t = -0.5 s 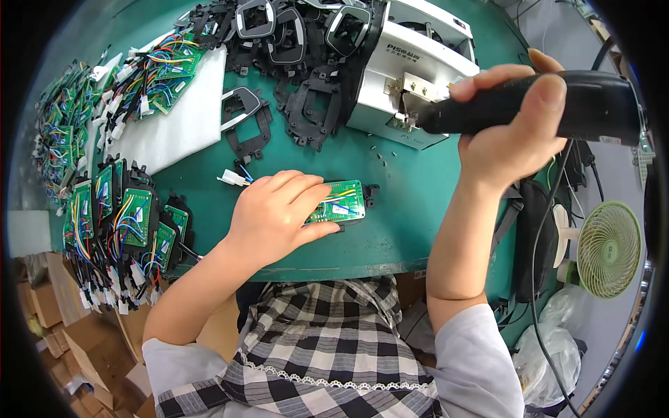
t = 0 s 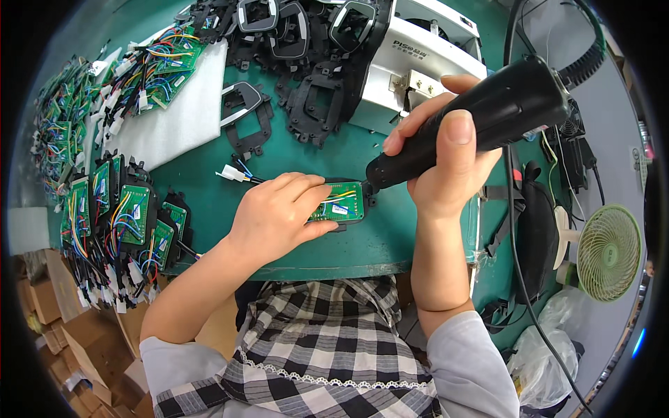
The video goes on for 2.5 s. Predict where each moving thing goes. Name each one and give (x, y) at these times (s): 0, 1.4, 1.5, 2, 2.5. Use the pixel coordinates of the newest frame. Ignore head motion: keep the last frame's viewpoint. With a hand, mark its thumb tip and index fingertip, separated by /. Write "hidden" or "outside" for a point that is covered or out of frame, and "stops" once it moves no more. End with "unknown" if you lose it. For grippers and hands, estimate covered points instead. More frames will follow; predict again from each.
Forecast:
black electric screwdriver: (470, 121) (541, 112) (541, 101) (527, 104) (480, 157)
left hand: (327, 224)/(325, 190) (317, 222)/(310, 176) (318, 222)/(311, 177) (317, 221)/(308, 180) (316, 222)/(305, 182)
right hand: (458, 115)/(441, 79) (596, 103)/(554, 59) (585, 79)/(548, 44) (555, 69)/(535, 46) (481, 175)/(459, 98)

